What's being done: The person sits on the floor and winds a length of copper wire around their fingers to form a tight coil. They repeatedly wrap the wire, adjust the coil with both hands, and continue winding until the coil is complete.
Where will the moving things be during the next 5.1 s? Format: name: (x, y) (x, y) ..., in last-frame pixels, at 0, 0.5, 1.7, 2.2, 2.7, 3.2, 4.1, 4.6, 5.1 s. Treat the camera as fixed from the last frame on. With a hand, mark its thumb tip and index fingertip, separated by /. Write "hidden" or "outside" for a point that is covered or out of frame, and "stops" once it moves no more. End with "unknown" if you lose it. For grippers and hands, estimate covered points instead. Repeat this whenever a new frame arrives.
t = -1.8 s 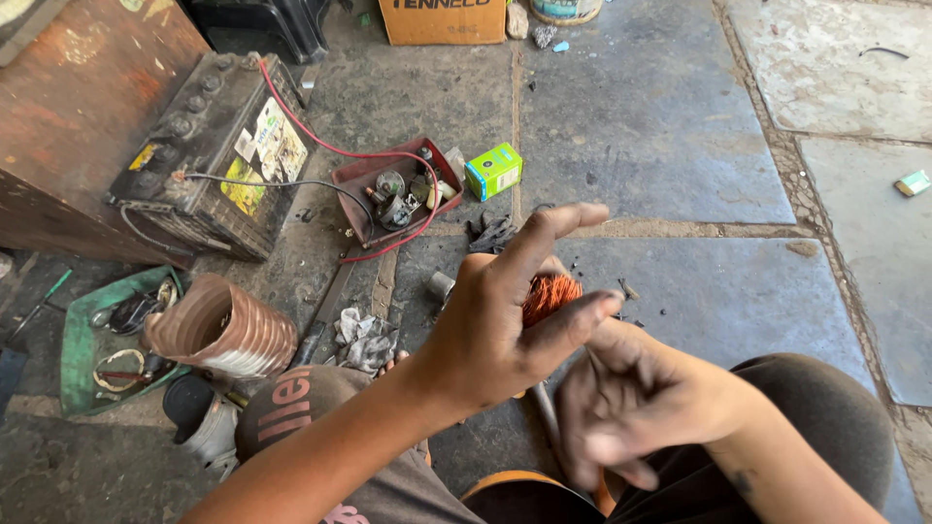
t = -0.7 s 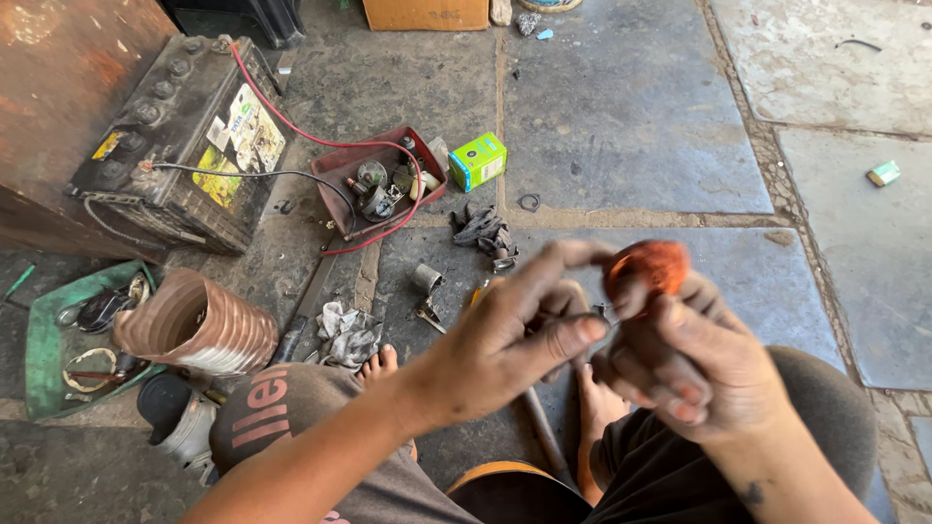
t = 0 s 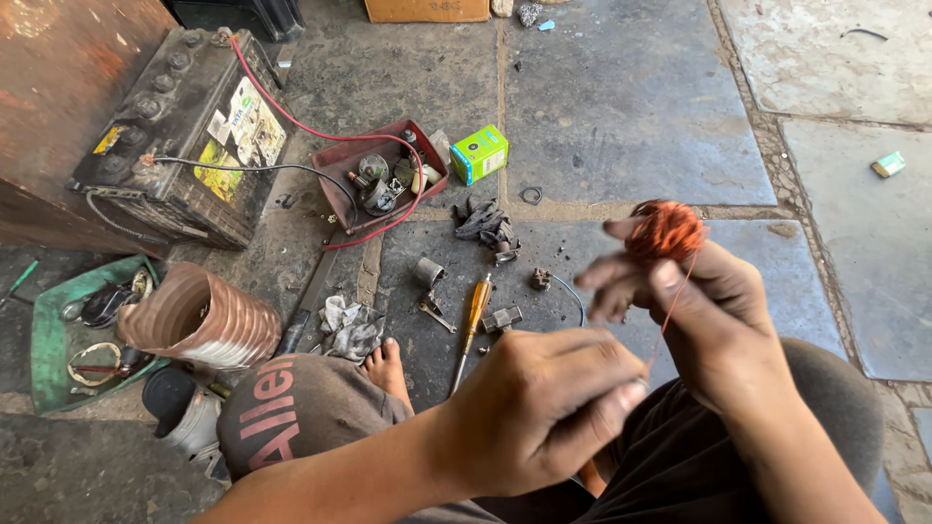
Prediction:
copper wire coil: (666, 233) (661, 262) (640, 240) (654, 261) (640, 286) (686, 240) (675, 254) (623, 337) (644, 298)
small bobbin wound with copper wire: hidden hidden (526, 350) (552, 284) (545, 296) (550, 323) (559, 361) hidden hidden
left hand: (634, 393)/(628, 391) (582, 281)/(582, 312) (570, 278)/(565, 333) (634, 289)/(609, 256) (615, 292)/(605, 273) (613, 365)/(613, 395) (585, 316)/(599, 349) (564, 234)/(559, 265) (634, 356)/(623, 386)
right hand: (656, 266)/(610, 233) (710, 298)/(628, 274) (647, 296)/(621, 267) (644, 325)/(623, 265) (641, 325)/(602, 291) (672, 273)/(642, 241) (711, 286)/(646, 255) (642, 365)/(602, 350) (666, 327)/(612, 276)

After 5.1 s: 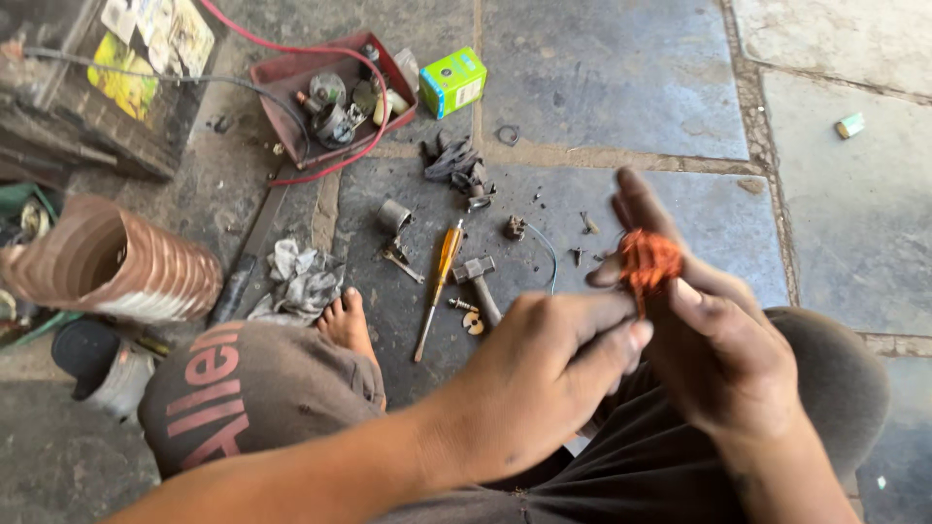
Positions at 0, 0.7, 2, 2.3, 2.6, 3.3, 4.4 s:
copper wire coil: (650, 259) (609, 358) hidden (669, 225) (623, 270) (663, 227) hidden
left hand: (644, 325)/(625, 354) (614, 257)/(591, 294) (617, 271)/(600, 253) (653, 272)/(632, 257) (652, 223)/(625, 222) (617, 307)/(640, 264) (626, 300)/(619, 277)
right hand: (673, 292)/(614, 233) (629, 406)/(599, 387) (582, 330)/(553, 303) (643, 269)/(627, 215) (593, 299)/(573, 262) (701, 266)/(617, 212) (604, 333)/(581, 297)

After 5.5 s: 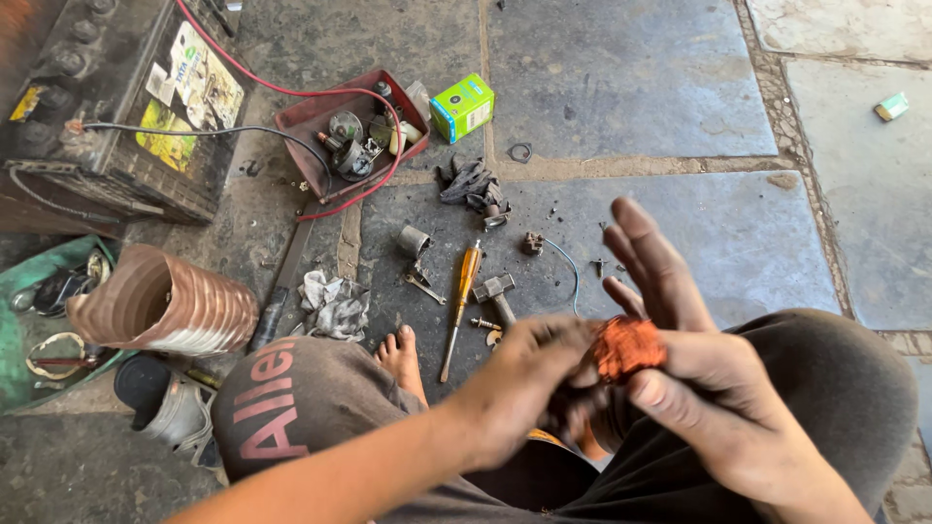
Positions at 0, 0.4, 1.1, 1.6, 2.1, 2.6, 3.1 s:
copper wire coil: (628, 348) (619, 321) (648, 299) (661, 321) (698, 295) (673, 377) (630, 321)
small bobbin wound with copper wire: (605, 296) (602, 294) (623, 366) (604, 364) (594, 392) (600, 375) (607, 356)
left hand: (590, 315)/(608, 342) (582, 273)/(588, 296) (630, 396)/(634, 344) (628, 383)/(651, 361) (614, 416)/(650, 373) (597, 363)/(600, 344) (629, 386)/(611, 332)
right hand: (645, 390)/(593, 364) (612, 362)/(588, 328) (660, 336)/(596, 305) (690, 344)/(617, 327) (719, 313)/(639, 292) (715, 394)/(630, 395) (646, 369)/(608, 337)

